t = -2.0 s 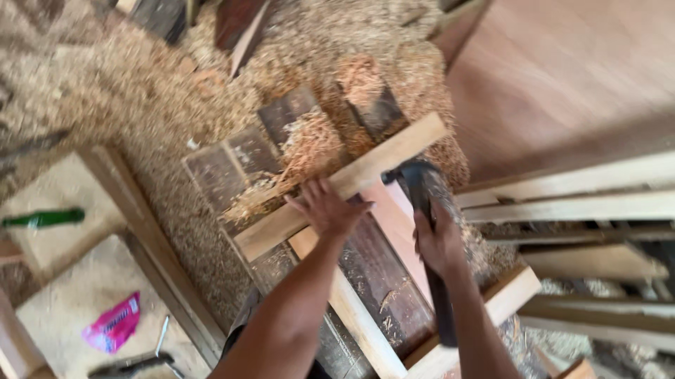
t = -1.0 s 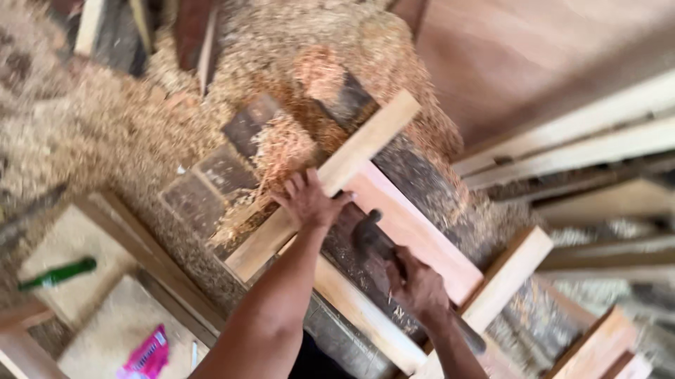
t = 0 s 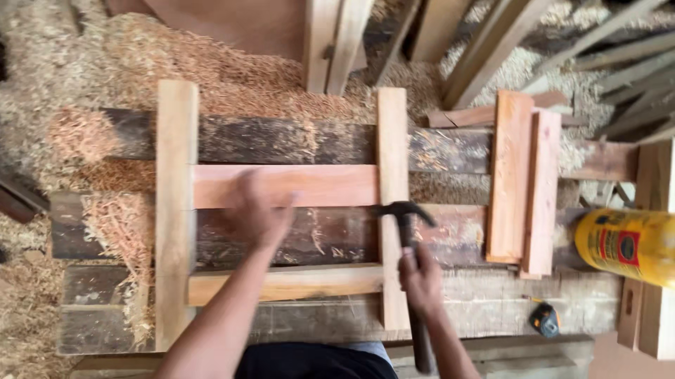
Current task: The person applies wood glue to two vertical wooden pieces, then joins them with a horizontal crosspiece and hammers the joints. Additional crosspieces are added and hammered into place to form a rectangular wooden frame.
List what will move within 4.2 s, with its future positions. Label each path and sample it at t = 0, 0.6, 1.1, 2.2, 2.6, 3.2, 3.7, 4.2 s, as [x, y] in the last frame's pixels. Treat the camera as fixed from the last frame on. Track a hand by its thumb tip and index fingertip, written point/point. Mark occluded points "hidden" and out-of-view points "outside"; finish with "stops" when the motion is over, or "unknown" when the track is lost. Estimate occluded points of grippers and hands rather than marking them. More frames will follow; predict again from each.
claw hammer: [413, 279] [438, 275] [448, 298] [398, 301] [339, 328] [322, 315] [403, 332] [439, 337]
left hand: [298, 194]/[258, 169] [355, 210]/[356, 154] [391, 217]/[365, 152] [275, 272]/[228, 253] [220, 268]/[143, 265] [226, 275]/[161, 274] [301, 260]/[271, 240] [408, 246]/[382, 182]
right hand: [405, 249]/[403, 246] [440, 244]/[429, 246] [447, 266]/[439, 273] [389, 308]/[394, 291] [307, 339]/[296, 316] [291, 321]/[277, 302] [376, 336]/[364, 316] [397, 333]/[389, 312]

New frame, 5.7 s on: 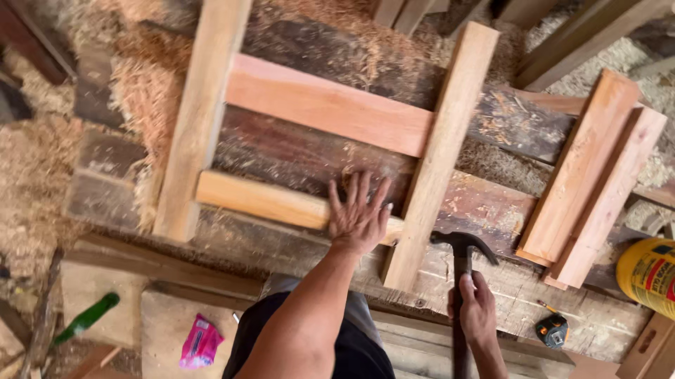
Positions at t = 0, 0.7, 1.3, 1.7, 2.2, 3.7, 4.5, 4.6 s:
claw hammer: [463, 305] [416, 303] [311, 265] [310, 267] [442, 294] [397, 213] [199, 70] [195, 71]
left hand: [391, 208]/[386, 176] [366, 194]/[363, 158] [261, 149]/[204, 119] [251, 144]/[202, 121] [403, 213]/[381, 163] [291, 139]/[235, 105] [260, 166]/[184, 157] [259, 166]/[188, 156]
right hand: [466, 273]/[455, 279] [385, 298]/[385, 277] [275, 261]/[260, 241] [288, 270]/[282, 243] [445, 268]/[442, 259] [397, 180]/[387, 189] [166, 98]/[164, 92] [170, 96]/[167, 88]

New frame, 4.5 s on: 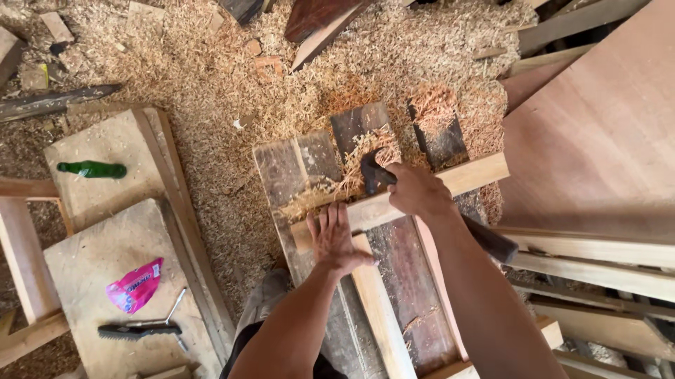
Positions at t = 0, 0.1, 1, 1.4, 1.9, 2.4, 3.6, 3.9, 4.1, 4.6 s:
claw hammer: [432, 207] [428, 203] outside outside outside outside stops
left hand: [377, 266]/[338, 202] [377, 266]/[340, 203] [404, 316]/[411, 274] outside/[406, 340] [370, 355]/[399, 323] outside outside outside outside outside
right hand: [394, 190]/[390, 180] [396, 190]/[394, 179] [448, 372]/[446, 364] outside outside outside outside outside outside outside

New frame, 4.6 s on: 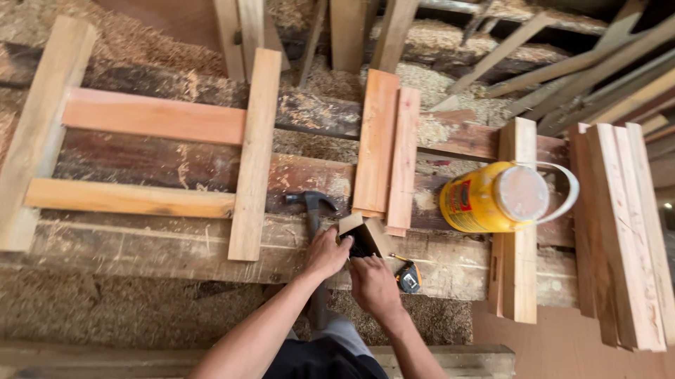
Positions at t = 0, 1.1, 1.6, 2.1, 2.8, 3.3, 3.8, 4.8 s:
claw hammer: [314, 237] [314, 237] [314, 237] [314, 237] [314, 237] [314, 237] [314, 237] [328, 245]
yellow cardboard nail box: [361, 239] [365, 210] [378, 245] [361, 253] stops
small metal nail: hidden hidden hidden hidden hidden hidden [269, 219] [249, 197]
left hand: [354, 235]/[340, 229] [363, 212]/[357, 211] [352, 215]/[342, 207] [335, 199]/[348, 207] [294, 194]/[297, 209] [273, 207]/[276, 223] [274, 216]/[266, 218] [259, 199]/[261, 200]
right hand: [354, 266]/[354, 268] [354, 221]/[358, 218] [403, 222]/[405, 221] [347, 224]/[347, 217] [317, 213]/[319, 210] [300, 230]/[300, 225] [278, 226]/[284, 219] [308, 249]/[330, 236]

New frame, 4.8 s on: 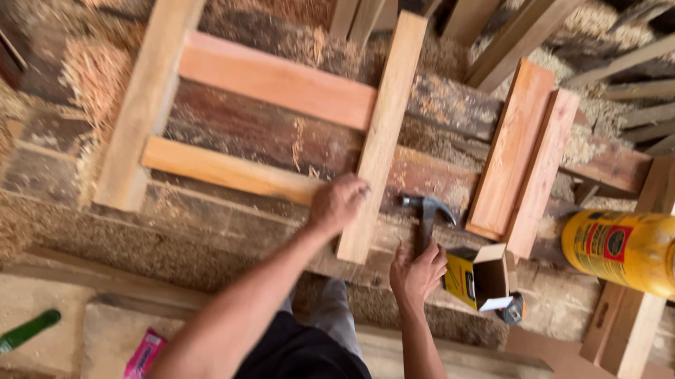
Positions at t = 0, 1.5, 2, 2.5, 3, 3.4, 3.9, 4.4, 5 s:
claw hammer: [424, 251] [377, 268] [387, 268] [367, 240] [360, 245] [362, 248] [392, 284] [405, 263] [408, 257]
left hand: [368, 192]/[369, 192] [358, 194]/[355, 199] [344, 210]/[347, 179] [201, 135]/[161, 116] [165, 141]/[116, 159] [165, 138]/[118, 151] [365, 218]/[335, 166] [376, 226]/[343, 179] [376, 228]/[345, 188]
right hand: [401, 249]/[427, 241] [370, 256]/[378, 253] [373, 251]/[381, 258] [348, 231]/[379, 233] [351, 236]/[376, 231] [346, 229]/[371, 229] [401, 249]/[390, 255] [419, 229]/[400, 236] [411, 230]/[398, 242]

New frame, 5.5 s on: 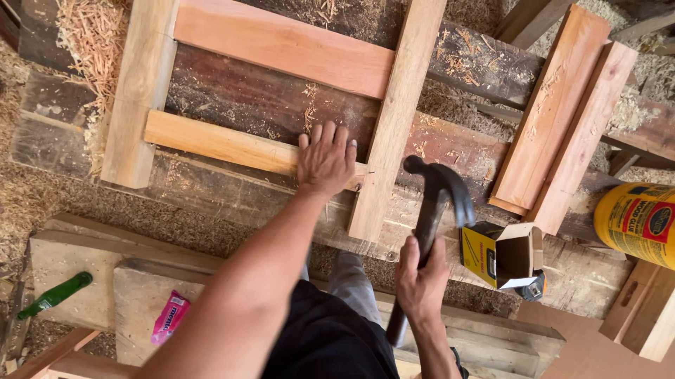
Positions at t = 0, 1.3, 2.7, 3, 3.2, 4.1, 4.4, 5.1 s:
claw hammer: [424, 242] [426, 210] [427, 243] [432, 229] [424, 223] [420, 262] [434, 279] [409, 234]
small metal nail: hidden hidden hidden [396, 223] [385, 196] [373, 183] stops
left hand: [355, 143]/[345, 143] [354, 162]/[346, 148] [406, 218]/[407, 239] [392, 228]/[392, 224] [391, 203]/[392, 199] [375, 182]/[376, 186] [372, 184]/[378, 184] [338, 192]/[337, 148]
right hand: [412, 237]/[411, 240] [408, 232]/[413, 229] [401, 240]/[411, 245] [404, 222]/[416, 224] [398, 212]/[407, 219] [400, 265]/[395, 265] [407, 284]/[411, 273] [396, 222]/[401, 229]

